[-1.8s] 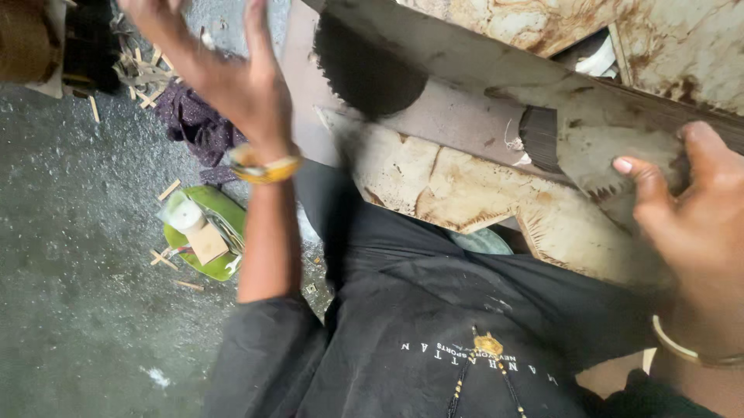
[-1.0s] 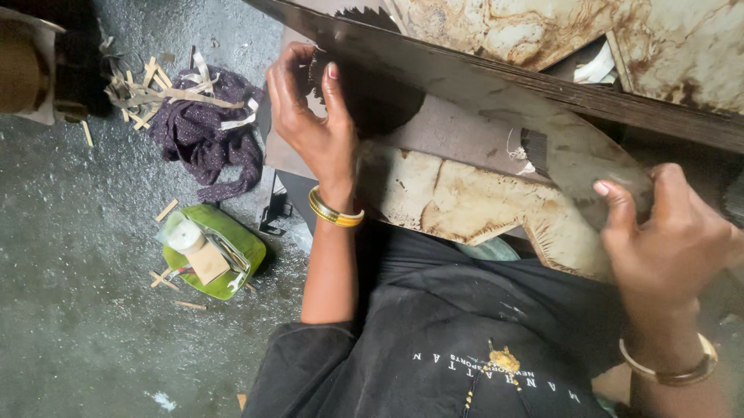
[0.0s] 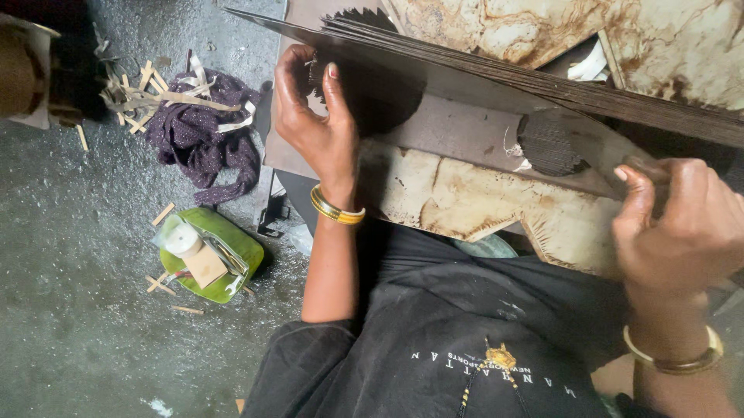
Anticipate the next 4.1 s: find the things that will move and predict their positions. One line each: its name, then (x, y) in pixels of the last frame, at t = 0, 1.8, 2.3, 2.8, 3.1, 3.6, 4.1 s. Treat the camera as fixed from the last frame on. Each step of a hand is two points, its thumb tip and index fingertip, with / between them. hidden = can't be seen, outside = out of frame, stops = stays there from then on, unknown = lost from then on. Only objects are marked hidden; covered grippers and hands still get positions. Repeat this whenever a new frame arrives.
notched gray metal sheet: (506, 99) (590, 136) hidden hidden hidden hidden hidden
left hand: (325, 71)/(304, 57) (544, 118)/(565, 102) (512, 108)/(514, 68) (528, 142)/(587, 71) (507, 146)/(565, 78) (467, 239)/(497, 166) (464, 233)/(493, 164)
right hand: (635, 192)/(659, 195) (663, 178)/(681, 170) (686, 176)/(729, 154) (701, 200)/(707, 158) (689, 199)/(704, 168) (520, 241)/(565, 194) (505, 235)/(558, 193)

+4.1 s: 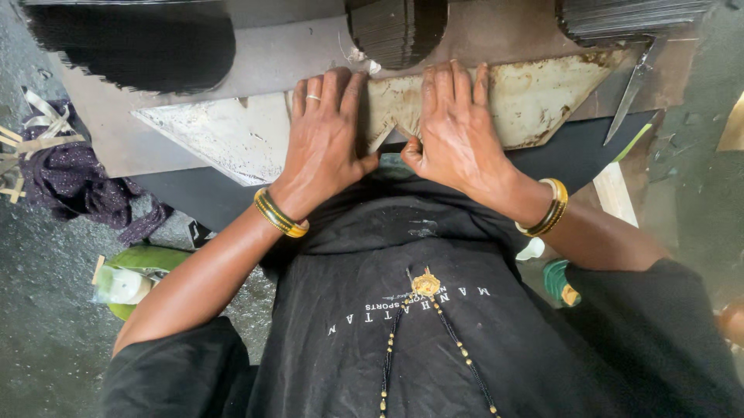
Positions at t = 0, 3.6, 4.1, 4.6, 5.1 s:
notched cream metal sheet with rust spots: (395, 102) outside (410, 13) hidden hidden
left hand: (372, 157)/(356, 71) outside (359, 34)/outside (383, 38)/(344, 2) (339, 62)/outside

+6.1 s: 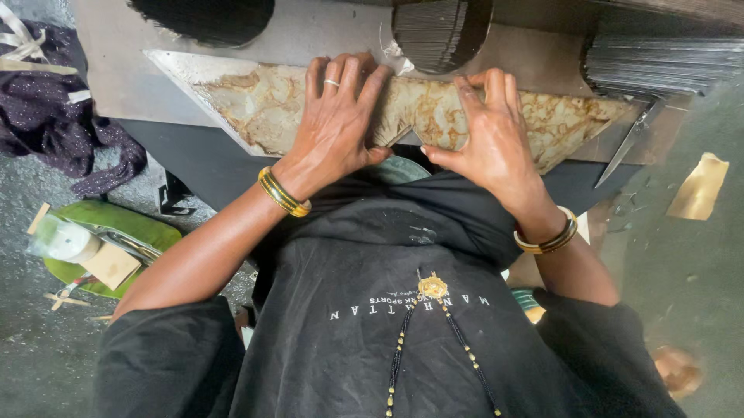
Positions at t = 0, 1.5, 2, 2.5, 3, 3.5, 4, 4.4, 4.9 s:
notched metal sheet with rusty marbling: (409, 104) outside outside outside outside outside outside outside hidden
right hand: (431, 151)/(461, 81) (481, 66)/(496, 65) (473, 37)/(503, 41) (459, 11)/(487, 17) (452, 46)/(491, 44) (490, 50)/(509, 48) (528, 30)/(546, 26) (515, 28)/(536, 15) (501, 28)/outside

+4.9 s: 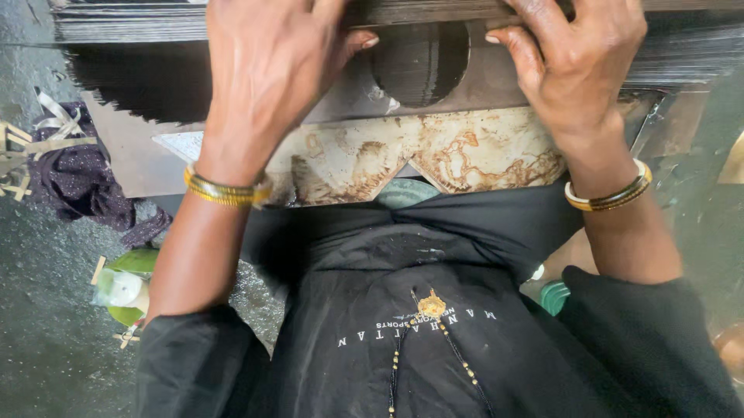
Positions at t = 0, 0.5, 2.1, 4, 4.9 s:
notched metal sheet with brown stains: (412, 137) (412, 137) (412, 137) (479, 83) (486, 50)
right hand: (508, 50)/(519, 13) (552, 50)/outside (427, 181)/(459, 112) unknown

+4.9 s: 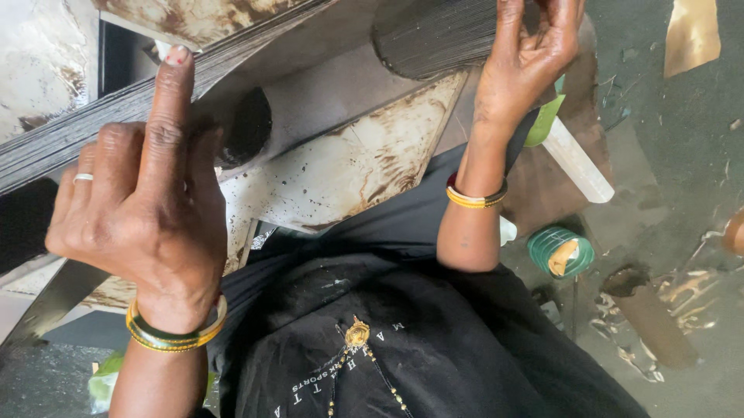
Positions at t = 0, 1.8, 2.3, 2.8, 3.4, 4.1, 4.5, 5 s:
notched metal sheet with brown stains: (256, 75) (156, 151) (166, 137) (157, 135) (168, 139) hidden hidden hidden
left hand: (205, 150)/(165, 75) (119, 185)/(90, 159) (142, 175)/(125, 166) (127, 179)/(94, 154) (99, 193)/(88, 184) (104, 162)/(93, 138) (123, 149)/(81, 134) (123, 183)/(26, 122)

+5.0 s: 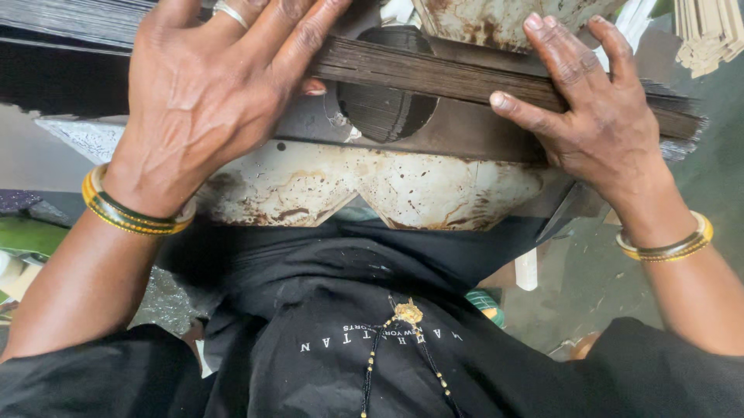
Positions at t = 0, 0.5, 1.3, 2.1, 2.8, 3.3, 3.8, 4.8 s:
notched speckled metal sheet: (358, 170) (358, 170) (354, 174) (306, 194) (222, 146) (307, 49) (324, 46) (263, 58)
left hand: (302, 89)/outside (291, 89)/outside (335, 216)/(329, 130) (311, 217)/(329, 185) outside unknown
right hand: (529, 109)/(489, 96) (515, 110)/(473, 103) (378, 217)/(408, 149) (368, 237)/(407, 173) (435, 178)/(442, 177) (427, 122)/(449, 119) (436, 117)/(460, 106) (421, 134)/(449, 138)

